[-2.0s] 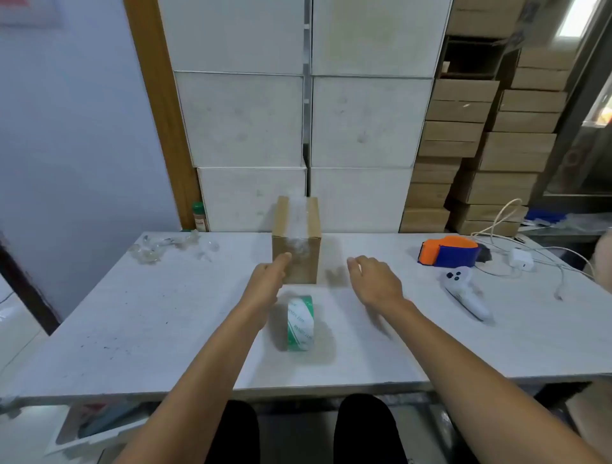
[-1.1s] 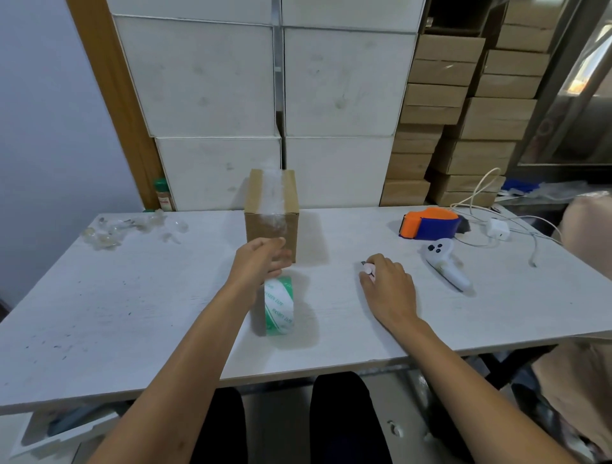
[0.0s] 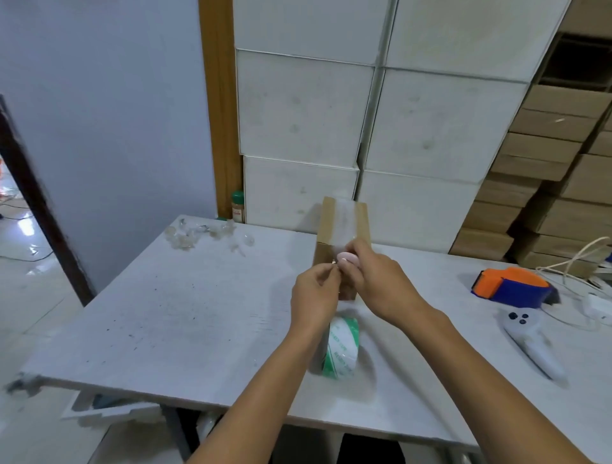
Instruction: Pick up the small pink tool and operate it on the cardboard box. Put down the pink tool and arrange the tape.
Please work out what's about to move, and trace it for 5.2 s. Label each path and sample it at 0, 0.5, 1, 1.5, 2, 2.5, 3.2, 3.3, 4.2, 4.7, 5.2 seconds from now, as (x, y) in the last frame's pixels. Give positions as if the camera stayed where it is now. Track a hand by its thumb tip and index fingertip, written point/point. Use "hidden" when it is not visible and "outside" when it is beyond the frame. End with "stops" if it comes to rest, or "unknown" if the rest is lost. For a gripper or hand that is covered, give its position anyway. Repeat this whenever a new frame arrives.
small pink oval cutter: (347, 259) (340, 256) (341, 258) (345, 262) (367, 282) (382, 318) hidden hidden (387, 320) stops
clear tape roll with green and white core: (341, 346) (341, 345) (341, 345) (344, 346) (344, 342) (347, 348) (349, 344) (349, 343) (279, 334) (256, 325) (257, 325)
left hand: (338, 265)/(352, 276) (335, 262)/(348, 275) (333, 265)/(346, 275) (336, 265)/(349, 275) (330, 261)/(342, 269) (343, 275)/(341, 260) (345, 275)/(335, 248) (342, 273)/(337, 245) (242, 314)/(231, 273) (200, 332)/(202, 326) (207, 328)/(206, 308)
right hand: (344, 259)/(345, 262) (340, 257)/(340, 259) (342, 257)/(340, 257) (347, 262)/(350, 265) (366, 281)/(370, 282) (379, 320)/(378, 311) (351, 298)/(349, 304) (349, 296)/(348, 303) (259, 342)/(268, 295) (232, 339)/(247, 287) (234, 341)/(251, 282)

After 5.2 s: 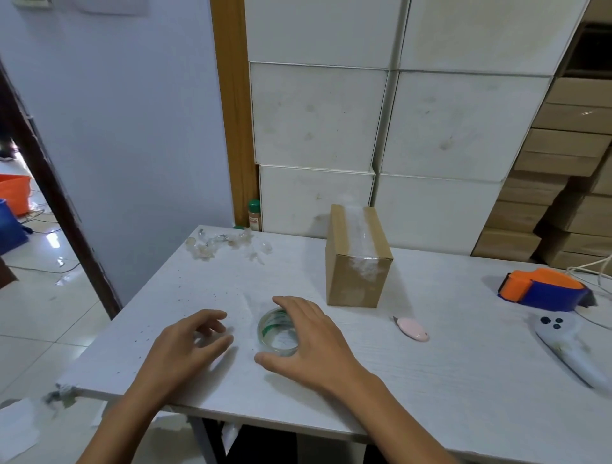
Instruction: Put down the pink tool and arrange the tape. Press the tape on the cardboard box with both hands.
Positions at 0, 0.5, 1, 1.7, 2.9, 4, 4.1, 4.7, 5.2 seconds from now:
clear tape roll with green and white core: (279, 334) (285, 339) (285, 339) (285, 339) (285, 339) (348, 327) (351, 328) (355, 328) (358, 328)
left hand: (230, 338)/(229, 318) (236, 312)/(238, 295) (367, 264)/(368, 244) (350, 264)/(353, 245) (237, 303)/(280, 306) (345, 273)/(357, 267) (356, 275)/(371, 267) (364, 262)/(373, 233) (363, 300)/(373, 288)
right hand: (258, 352)/(272, 292) (282, 328)/(293, 281) (371, 267)/(374, 243) (369, 264)/(372, 244) (309, 267)/(300, 264) (342, 332)/(348, 302) (347, 333)/(352, 302) (362, 294)/(357, 299) (366, 295)/(361, 300)

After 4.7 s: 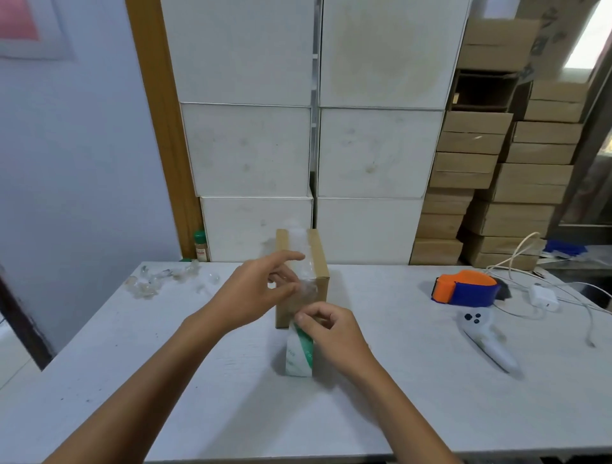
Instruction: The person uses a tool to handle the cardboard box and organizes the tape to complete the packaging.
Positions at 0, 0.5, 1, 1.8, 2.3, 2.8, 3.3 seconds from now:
left hand: (298, 284)/(305, 256) (300, 321)/(309, 308) (293, 319)/(298, 314) (287, 319)/(293, 318) (281, 319)/(284, 316) (267, 336)/(273, 331) (270, 337)/(277, 328)
right hand: (300, 315)/(296, 320) (304, 316)/(299, 321) (305, 324)/(309, 293) (302, 318)/(298, 323) (285, 351)/(296, 309) (280, 362)/(296, 303) (283, 349)/(291, 318)

